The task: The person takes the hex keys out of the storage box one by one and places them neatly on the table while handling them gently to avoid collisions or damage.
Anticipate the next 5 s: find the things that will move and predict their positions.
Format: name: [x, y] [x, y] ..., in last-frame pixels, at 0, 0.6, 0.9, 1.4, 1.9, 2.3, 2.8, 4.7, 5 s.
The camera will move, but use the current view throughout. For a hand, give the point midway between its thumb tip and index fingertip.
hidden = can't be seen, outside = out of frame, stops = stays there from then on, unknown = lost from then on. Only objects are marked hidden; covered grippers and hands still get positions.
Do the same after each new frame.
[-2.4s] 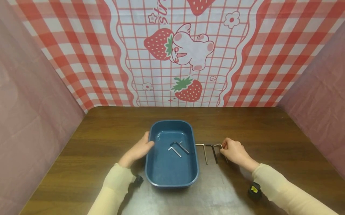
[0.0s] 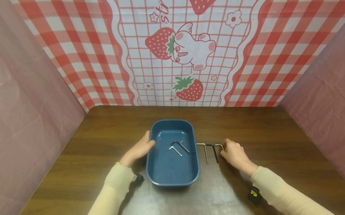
right hand: [226, 147] [225, 144] [223, 143] [212, 135] [202, 132] [194, 130] [186, 132] [183, 147] [182, 147]

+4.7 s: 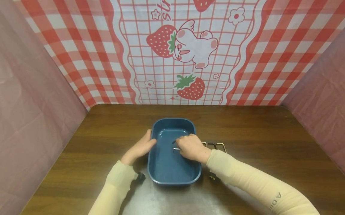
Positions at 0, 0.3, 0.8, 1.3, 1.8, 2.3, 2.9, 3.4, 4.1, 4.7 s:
bright silver hex key: [177, 149] [177, 149] [176, 147] [174, 142] [174, 141] [175, 140] [179, 135] [186, 131] [201, 131] [213, 133]
right hand: [184, 146] [184, 146] [183, 145] [181, 142] [180, 141] [181, 141] [185, 137] [192, 134] [207, 134] [218, 136]

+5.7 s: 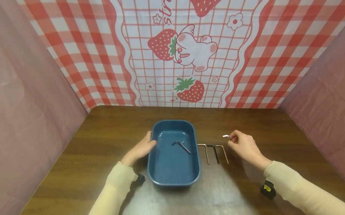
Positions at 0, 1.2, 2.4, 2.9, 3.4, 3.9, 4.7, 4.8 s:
bright silver hex key: [228, 136] [230, 148] [230, 148] [229, 148] [232, 152] stops
right hand: [232, 140] [234, 149] [233, 149] [233, 149] [231, 144] [218, 134] [197, 130] [193, 130]

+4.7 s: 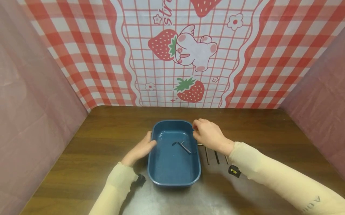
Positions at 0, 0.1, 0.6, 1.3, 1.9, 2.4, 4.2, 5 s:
right hand: [197, 130] [193, 130] [186, 140] [185, 143] [185, 144] stops

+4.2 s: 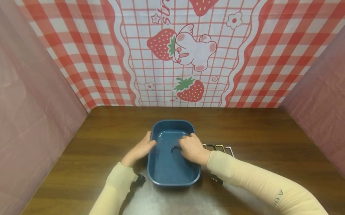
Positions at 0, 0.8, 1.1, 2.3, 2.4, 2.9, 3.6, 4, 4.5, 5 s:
short black hex key: [177, 148] [176, 145] [176, 144] [176, 141] [176, 141] [179, 140] [187, 137] [197, 133] [205, 132] [215, 131]
right hand: [186, 147] [184, 146] [184, 145] [184, 144] [184, 144] [186, 140] [194, 138] [202, 135] [210, 134] [221, 133]

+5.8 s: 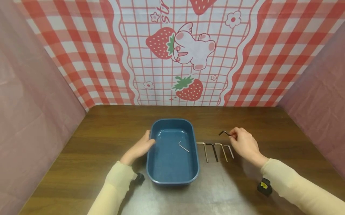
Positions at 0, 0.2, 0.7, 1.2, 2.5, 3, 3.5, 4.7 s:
short black hex key: [226, 133] [229, 134] [234, 141] [236, 145] [236, 147] [232, 144] hidden [236, 149]
right hand: [233, 136] [235, 137] [239, 145] [240, 148] [240, 149] [237, 143] [220, 138] unknown

